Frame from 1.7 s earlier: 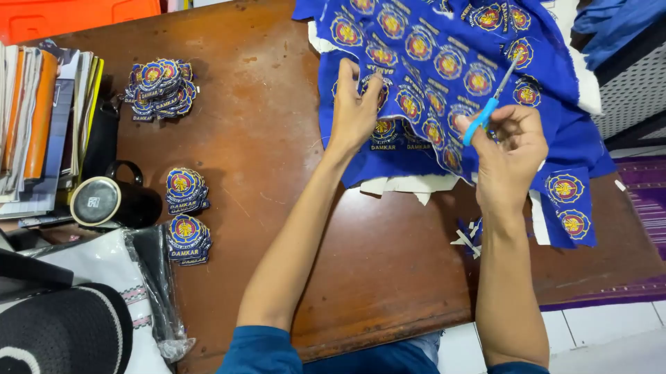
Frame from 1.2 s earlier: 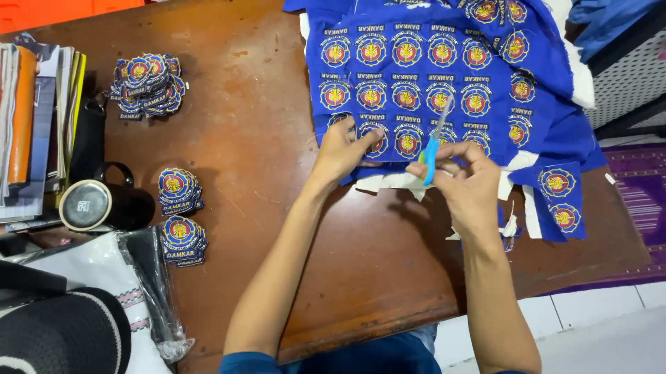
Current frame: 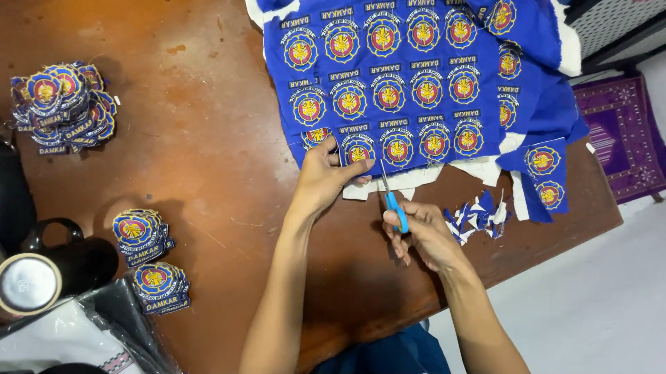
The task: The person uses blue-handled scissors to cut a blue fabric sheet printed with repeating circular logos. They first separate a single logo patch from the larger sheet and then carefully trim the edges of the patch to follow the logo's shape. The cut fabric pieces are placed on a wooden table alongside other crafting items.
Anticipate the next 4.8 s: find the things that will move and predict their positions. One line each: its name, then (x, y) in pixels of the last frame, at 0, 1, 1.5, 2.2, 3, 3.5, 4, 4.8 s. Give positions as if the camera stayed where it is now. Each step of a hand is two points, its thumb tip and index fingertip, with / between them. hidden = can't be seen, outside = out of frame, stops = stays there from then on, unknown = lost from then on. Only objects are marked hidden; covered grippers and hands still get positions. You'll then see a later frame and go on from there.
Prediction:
blue-handled scissors: (391, 197) (391, 196) (390, 192) (391, 186) (393, 179) (395, 174) (394, 170) (395, 167)
blue fabric sheet with rows of logos: (385, 88) (387, 93) (385, 95) (388, 99) (389, 102) (391, 107) (389, 108) (383, 107)
left hand: (377, 162)/(363, 146) (379, 163)/(362, 146) (379, 165)/(361, 146) (380, 170)/(360, 149) (378, 176)/(359, 155) (385, 178)/(363, 158) (386, 188)/(368, 167) (386, 186)/(372, 157)
right hand: (383, 214)/(389, 229) (382, 211)/(392, 226) (381, 204)/(390, 223) (383, 194)/(388, 215) (384, 191)/(393, 211) (385, 185)/(395, 206) (387, 178)/(396, 203) (390, 179)/(401, 199)

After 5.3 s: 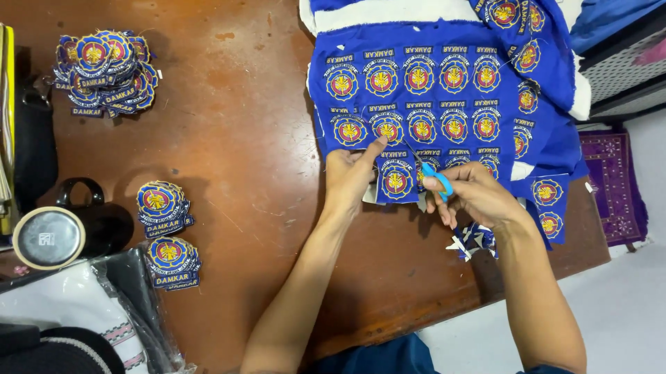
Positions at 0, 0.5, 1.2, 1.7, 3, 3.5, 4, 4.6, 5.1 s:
blue-handled scissors: (429, 171) (432, 166) (436, 155) (430, 152) (415, 156) (411, 157) (409, 156) (414, 161) (434, 137)
blue fabric sheet with rows of logos: (418, 119) (418, 119) (421, 115) (420, 116) (427, 118) (431, 117) (431, 118) (433, 119) (423, 123)
single blue logo patch: hidden hidden hidden hidden hidden hidden hidden (384, 189) (335, 178)
left hand: (400, 126)/(381, 139) (401, 154)/(385, 116) (394, 165)/(384, 108) (391, 166)/(381, 109) (395, 173)/(385, 109) (398, 181)/(392, 113) (398, 184)/(394, 116) (399, 188)/(394, 116) (345, 167)/(313, 82)
right hand: (423, 180)/(436, 201) (431, 178)/(442, 197) (447, 173)/(465, 171) (444, 171)/(456, 166) (425, 175)/(443, 166) (421, 177)/(439, 167) (419, 175)/(434, 166) (429, 180)/(443, 171) (447, 156)/(464, 160)

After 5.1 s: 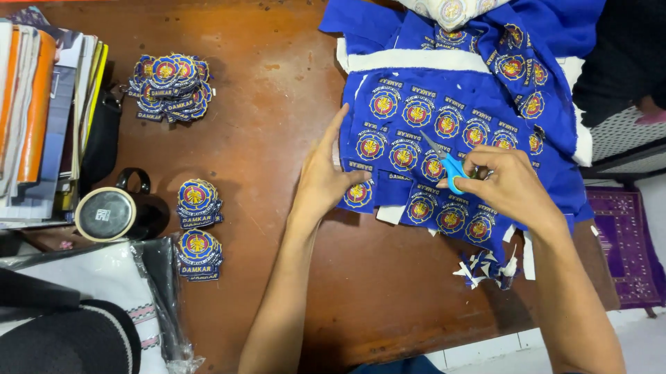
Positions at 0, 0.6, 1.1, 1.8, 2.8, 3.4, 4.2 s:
blue-handled scissors: (446, 162) (377, 166) (360, 181) (351, 190) (333, 222) stops
single blue logo patch: (357, 188) (302, 165) (309, 167) (303, 169) (275, 181) (287, 181) (287, 183)
left hand: (367, 180)/(347, 105) (310, 149)/(304, 135) (294, 174)/(281, 158) (295, 182)/(281, 176) (299, 194)/(294, 192) (311, 202)/(302, 199) (309, 202)/(299, 195)
right hand: (458, 180)/(473, 183) (370, 183)/(393, 169) (366, 197)/(370, 194) (339, 206)/(347, 213) (327, 244)/(339, 240) stops

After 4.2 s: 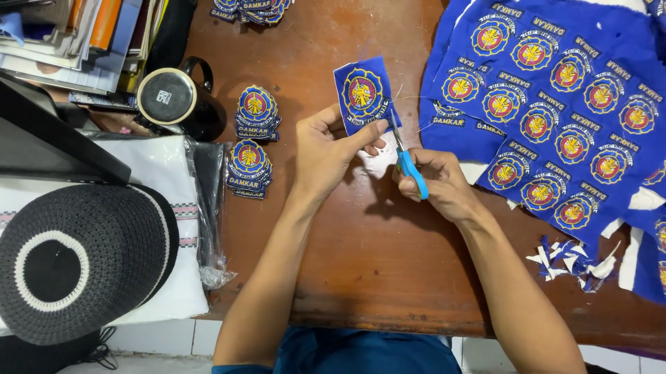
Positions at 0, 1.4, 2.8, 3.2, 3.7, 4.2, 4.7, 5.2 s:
single blue logo patch: (364, 98) (358, 96) (362, 99) (364, 101) (364, 101) (365, 103) (363, 102) (368, 112)

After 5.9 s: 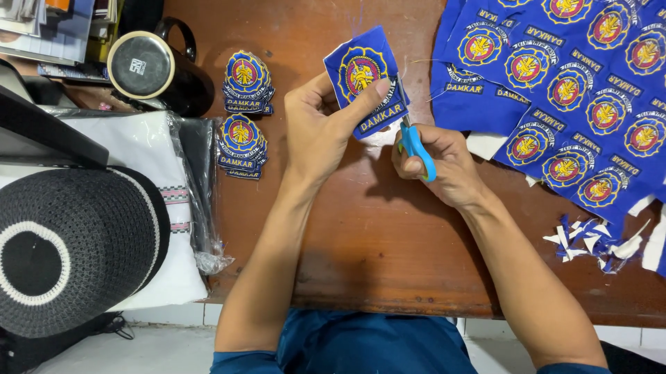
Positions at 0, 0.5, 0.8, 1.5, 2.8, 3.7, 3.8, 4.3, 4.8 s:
single blue logo patch: (365, 81) (369, 85) (367, 85) (368, 92) stops
left hand: (384, 86)/(379, 79) (388, 93)/(382, 87) (387, 90)/(379, 84) (391, 93)/(383, 88) (387, 90)/(374, 98) (397, 103)/(386, 89) (397, 102)/(385, 85) (397, 101)/(382, 91) (396, 99)/(381, 95)

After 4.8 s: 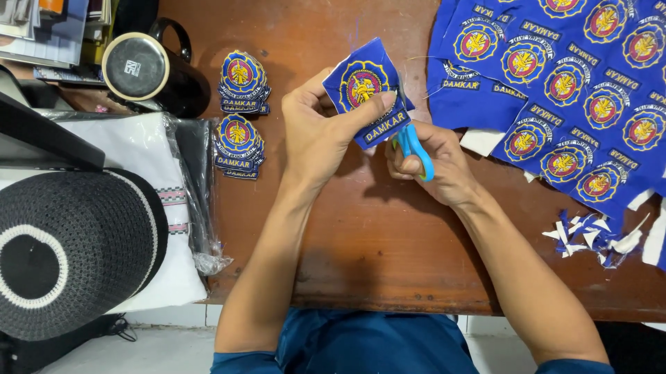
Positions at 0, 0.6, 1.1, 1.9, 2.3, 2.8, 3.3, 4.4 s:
right hand: (405, 164)/(404, 161) (406, 164)/(404, 163) (405, 161)/(407, 164) (399, 160)/(397, 162) (397, 162)/(398, 157) (394, 161)/(401, 157) stops

